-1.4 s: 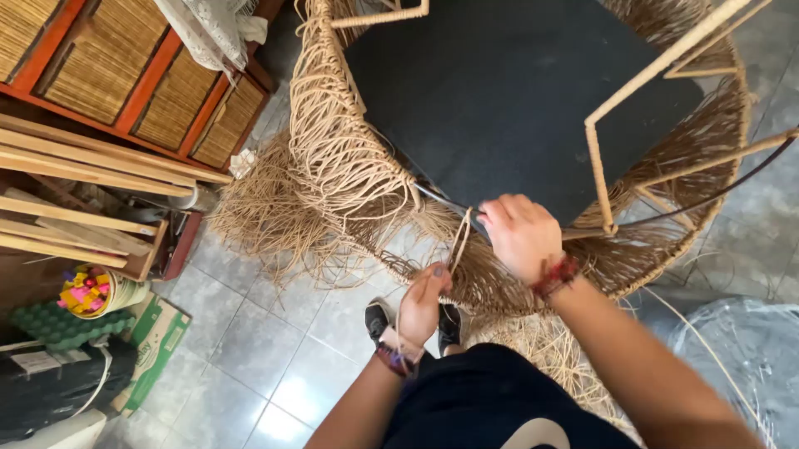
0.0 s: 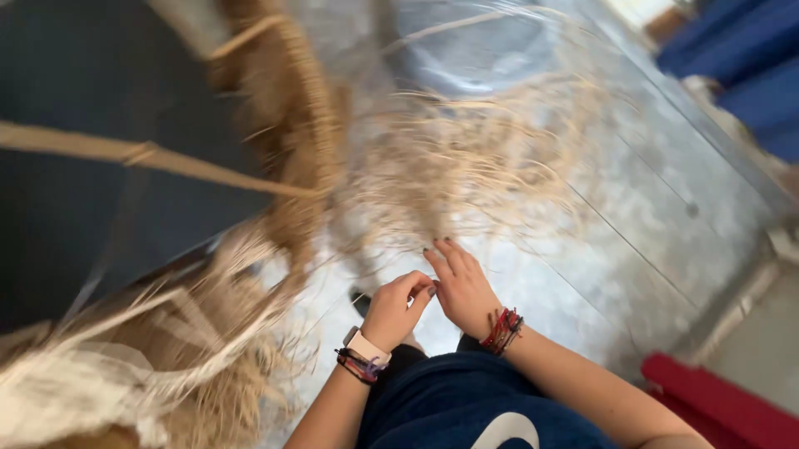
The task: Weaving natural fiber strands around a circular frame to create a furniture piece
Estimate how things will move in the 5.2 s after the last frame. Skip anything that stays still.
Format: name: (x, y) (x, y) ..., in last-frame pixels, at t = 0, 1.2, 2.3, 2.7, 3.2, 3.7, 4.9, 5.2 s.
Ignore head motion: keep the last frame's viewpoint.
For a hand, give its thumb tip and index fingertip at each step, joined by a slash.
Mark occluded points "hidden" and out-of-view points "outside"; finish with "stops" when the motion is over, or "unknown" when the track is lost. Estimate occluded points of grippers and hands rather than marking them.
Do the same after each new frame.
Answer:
tan fiber strand: hidden (503, 176) (648, 203) (707, 243) (653, 315) (653, 337) (677, 286) (691, 330)
left hand: (433, 291)/(435, 287) (510, 211)/(513, 212) (659, 236)/(677, 201) (706, 274)/(696, 288) (634, 281)/(643, 272) (596, 299)/(612, 294) (625, 293)/(652, 283) (663, 303)/(676, 299)
right hand: (434, 283)/(425, 251) (516, 167)/(513, 166) (649, 239)/(644, 250) (746, 236)/(685, 225) (705, 338)/(675, 329) (674, 344)/(687, 356) (681, 324)/(688, 336) (687, 338)/(689, 354)

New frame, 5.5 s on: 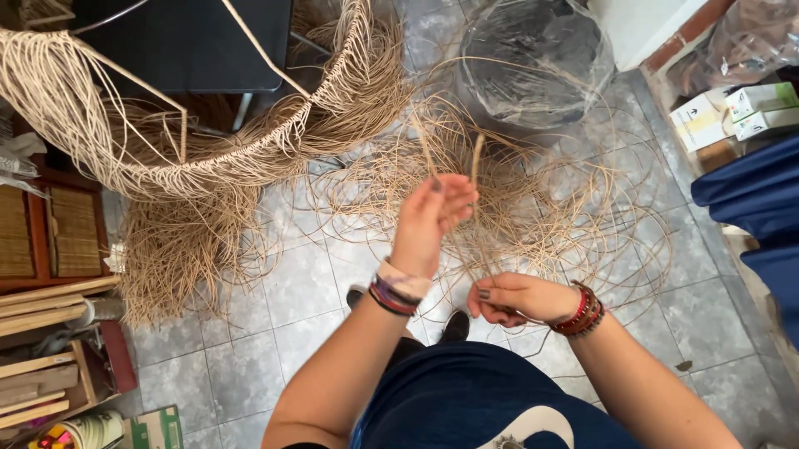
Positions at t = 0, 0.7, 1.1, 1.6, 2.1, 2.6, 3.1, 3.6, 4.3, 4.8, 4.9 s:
tan fiber strand: (477, 259) (442, 226) (447, 250) (327, 224) (234, 209) (190, 132) (158, 72) (152, 60) (188, 58) (119, 17) (148, 39)
left hand: (437, 183)/(459, 183) (363, 195)/(373, 192) (455, 259)/(450, 223) (342, 233)/(328, 189) (242, 219)/(245, 210) (192, 148)/(197, 143) (154, 112)/(131, 108) (115, 107)/(121, 104) (94, 134)/(113, 129) (147, 55)/(115, 19) (165, 57)/(125, 25)
right hand: (476, 293)/(476, 316) (536, 260)/(529, 274) (457, 250)/(461, 260) (327, 228)/(335, 225) (227, 209)/(240, 208) (178, 122)/(187, 128) (175, 47)/(182, 61) (189, 22)/(184, 36) (212, 20)/(209, 33) (148, 6)/(150, 8) (154, 27)/(161, 27)

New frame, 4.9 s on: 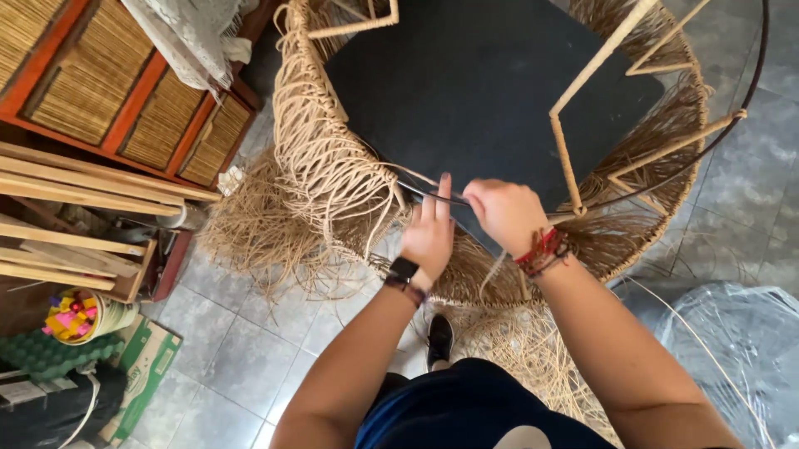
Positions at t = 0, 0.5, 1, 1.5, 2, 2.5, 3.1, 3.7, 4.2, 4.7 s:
tan fiber strand: (452, 197) (477, 229) (477, 227) (465, 242) (447, 243) (440, 240) (432, 235) (432, 231) (426, 222) (435, 215)
left hand: (448, 212)/(446, 178) (473, 271)/(483, 268) (488, 265)/(483, 249) (477, 307)/(482, 277) (456, 330)/(454, 347) (452, 316)/(445, 308) (452, 298)/(448, 296) (426, 320)/(424, 321) (416, 299)/(407, 299) (430, 216)/(428, 211)
right hand: (469, 196)/(473, 196) (479, 285)/(474, 264) (493, 258)/(486, 265) (470, 256)/(470, 255) (454, 248)/(449, 248) (444, 248)/(440, 247) (436, 244)/(429, 245) (437, 242)/(432, 242) (431, 244)/(424, 245) (448, 239)/(440, 231)

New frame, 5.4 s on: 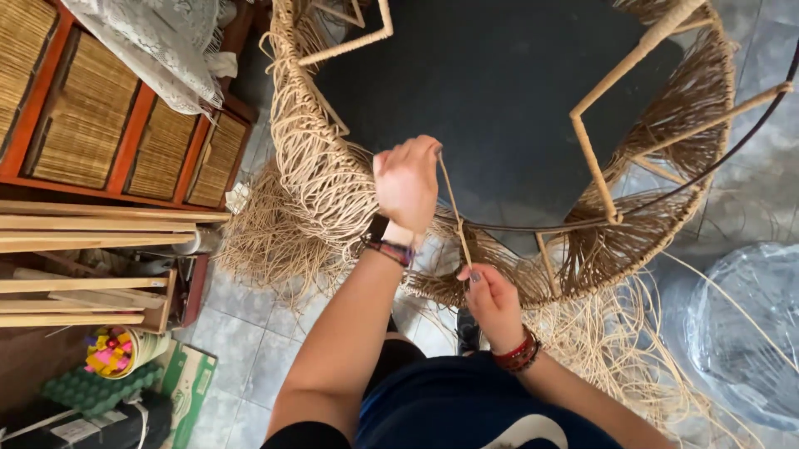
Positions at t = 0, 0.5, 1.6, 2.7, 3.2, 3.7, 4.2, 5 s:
tan fiber strand: (457, 218) (462, 242) (424, 222) hidden hidden hidden hidden hidden
tan fiber strand: hidden hidden hidden hidden (616, 431) (614, 432) outside outside
left hand: (440, 141)/(440, 154) (398, 133)/(420, 172) (352, 336)/(368, 310) outside outside outside outside outside
right hand: (477, 273)/(459, 276) (468, 276)/(466, 299) (435, 230)/(434, 203) outside (618, 433)/(621, 429) (631, 440)/(628, 434) outside outside

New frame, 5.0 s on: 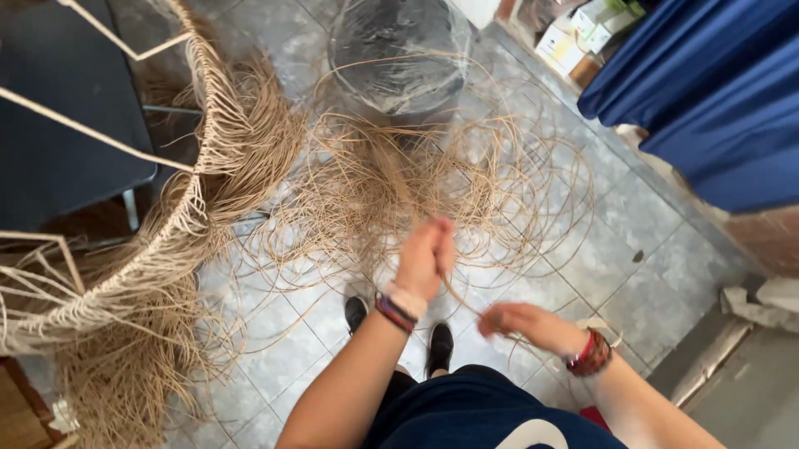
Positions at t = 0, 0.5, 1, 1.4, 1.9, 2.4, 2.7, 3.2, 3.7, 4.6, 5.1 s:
tan fiber strand: (457, 297) (491, 302) (486, 283) (480, 264) (469, 267) (480, 316) (458, 277) (464, 287) (471, 320) (486, 307) (465, 282)
left hand: (437, 232)/(453, 231) (464, 235)/(490, 225) (488, 287)/(512, 276) (486, 290)/(507, 298) (481, 275)/(494, 280) (462, 252)/(482, 239) (476, 298)/(494, 299) (471, 288)/(490, 294) (463, 259)/(481, 255) (481, 284)/(505, 272) (382, 262)/(411, 258)
right hand: (497, 313)/(481, 328) (509, 337)/(516, 347) (522, 284)/(506, 299) (530, 260)/(489, 252) (505, 296)/(482, 288) (503, 339)/(511, 346) (526, 260)/(491, 251) (499, 292)/(470, 294) (490, 334)/(482, 342) (487, 327)/(493, 351) (539, 296)/(531, 310)

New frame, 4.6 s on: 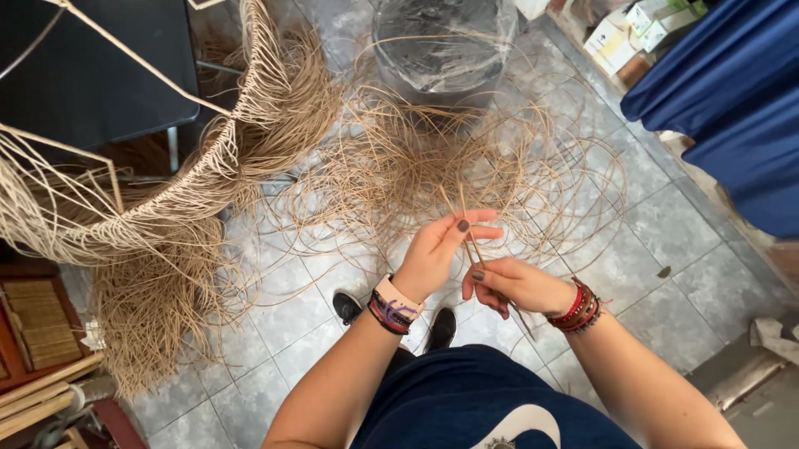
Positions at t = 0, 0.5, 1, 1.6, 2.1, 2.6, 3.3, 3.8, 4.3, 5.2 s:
tan fiber strand: (473, 249) (458, 228) (472, 251) (332, 228) (187, 215) (118, 207) (84, 140) (45, 130) (93, 112) (83, 78)
left hand: (469, 221)/(495, 214) (380, 192)/(408, 194) (442, 264)/(443, 257) (288, 267)/(302, 263) (155, 264)/(159, 257) (102, 257)/(109, 259) (63, 146)/(19, 125) outside outside (115, 100)/(116, 101)
right hand: (473, 273)/(475, 297) (531, 256)/(521, 270) (491, 252)/(491, 261) (371, 216)/(380, 222) (220, 196)/(231, 200) (137, 171)/(154, 176) (83, 129)/(93, 131) (92, 78)/(99, 94) (84, 53)/(86, 66) (101, 83)/(82, 86)

